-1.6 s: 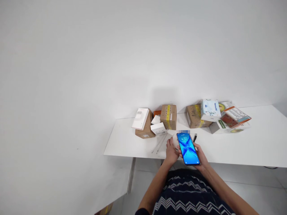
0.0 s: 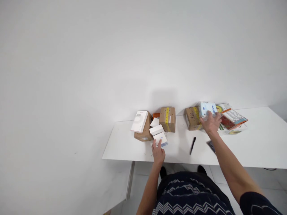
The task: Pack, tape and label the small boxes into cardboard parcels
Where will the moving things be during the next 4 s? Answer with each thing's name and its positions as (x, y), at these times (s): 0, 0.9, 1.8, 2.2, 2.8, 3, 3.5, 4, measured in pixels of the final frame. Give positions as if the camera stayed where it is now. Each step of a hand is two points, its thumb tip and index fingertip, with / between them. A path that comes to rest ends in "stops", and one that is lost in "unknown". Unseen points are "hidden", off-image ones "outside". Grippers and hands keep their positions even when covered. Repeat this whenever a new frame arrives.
white and blue tissue pack: (208, 110) hidden (184, 149) (178, 149) (180, 150) (179, 149) (179, 149) (178, 143)
left hand: (161, 150)/(161, 140) (160, 149)/(161, 140) (179, 148)/(173, 138) (180, 156)/(172, 141) (172, 150)/(173, 147) (171, 149)/(172, 147) (172, 146)/(174, 146) (170, 146)/(172, 144)

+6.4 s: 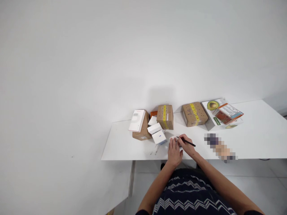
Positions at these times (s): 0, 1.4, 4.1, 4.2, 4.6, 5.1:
smartphone with illustrated case: (220, 148) (220, 148) (185, 153) (190, 151) (214, 144) (222, 149)
black pen: (187, 142) (193, 144) (197, 147) stops
white and blue tissue pack: (175, 142) (179, 141) hidden (174, 141) (178, 141) (171, 133)
right hand: (179, 138)/(179, 139) (196, 143)/(194, 137) (186, 145)/(176, 145) (190, 143)/(182, 142) (209, 143)/(213, 139) (207, 140)/(211, 135)

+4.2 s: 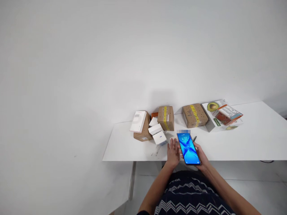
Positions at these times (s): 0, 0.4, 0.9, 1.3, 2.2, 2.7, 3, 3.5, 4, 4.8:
smartphone with illustrated case: (189, 149) (214, 144) (221, 149) (223, 150) stops
white and blue tissue pack: (175, 142) (179, 142) (171, 134) (171, 132) (171, 132) (169, 113) (159, 107) (161, 104) stops
cardboard parcel with yellow tape: (195, 116) (195, 116) (195, 116) (193, 115) (195, 120) (201, 130) (191, 135) (188, 136) (182, 135) (179, 140)
left hand: (177, 150)/(179, 142) (179, 149)/(179, 141) (172, 138)/(176, 131) (172, 138)/(175, 131) (174, 139)/(177, 128) (170, 120)/(170, 107) (162, 106)/(162, 98) (161, 106)/(157, 98) (168, 134)/(168, 130) (171, 149)/(171, 142)
right hand: (191, 143)/(182, 142) (210, 144)/(214, 140) (208, 141)/(212, 136) (189, 121)/(196, 113) (192, 128)/(202, 119) (201, 140)/(211, 129) (202, 141)/(205, 135) (204, 140)/(199, 137) (200, 143)/(194, 138) (192, 149)/(188, 140)

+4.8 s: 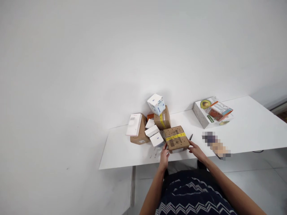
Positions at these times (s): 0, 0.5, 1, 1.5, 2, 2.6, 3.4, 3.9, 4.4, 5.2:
black pen: (191, 138) (191, 138) (191, 138) (191, 138) (191, 138) (191, 138) (191, 138) (191, 138) (191, 136) (196, 133)
cardboard parcel with yellow tape: (176, 139) (174, 139) (176, 140) (177, 145) (177, 144) (175, 147) (177, 146) (176, 144) stops
left hand: (169, 150)/(168, 143) (168, 145)/(167, 143) (171, 148)/(168, 141) (165, 150)/(167, 148) (165, 146)/(167, 142) (163, 147)/(167, 145) (164, 147)/(166, 146) (166, 147)/(167, 150) (169, 147)/(167, 148) (177, 151)/(179, 146)
right hand: (189, 148)/(185, 139) (186, 139)/(184, 137) (188, 141)/(184, 136) (190, 144)/(186, 147) (190, 138)/(184, 139) (189, 140)/(184, 142) (191, 139)/(184, 140) (189, 140)/(185, 144) (187, 140)/(186, 139) (194, 133)/(197, 131)

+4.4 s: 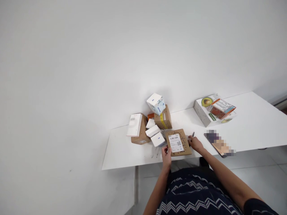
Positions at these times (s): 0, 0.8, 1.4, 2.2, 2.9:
black pen: (192, 137) (198, 133) (188, 137) (193, 135) (189, 134)
left hand: (171, 147)/(169, 148) (179, 151)/(180, 146) (185, 149)/(184, 139) (185, 149)/(184, 140) (186, 148)/(184, 142)
right hand: (189, 139)/(188, 138) (196, 132)/(199, 130) (180, 133)/(180, 133) (184, 130)/(184, 132) (202, 139)/(205, 136)

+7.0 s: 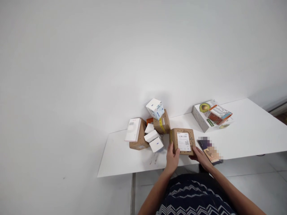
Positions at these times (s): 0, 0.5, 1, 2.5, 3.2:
cardboard parcel with yellow tape: (183, 142) (188, 127) (178, 120) stops
small orange printed box: (219, 115) (219, 115) (219, 115) (174, 149) (175, 151)
right hand: (192, 146)/(189, 147) (198, 130)/(196, 131) (188, 126)/(187, 123) (181, 148)/(177, 142) (182, 148)/(179, 143)

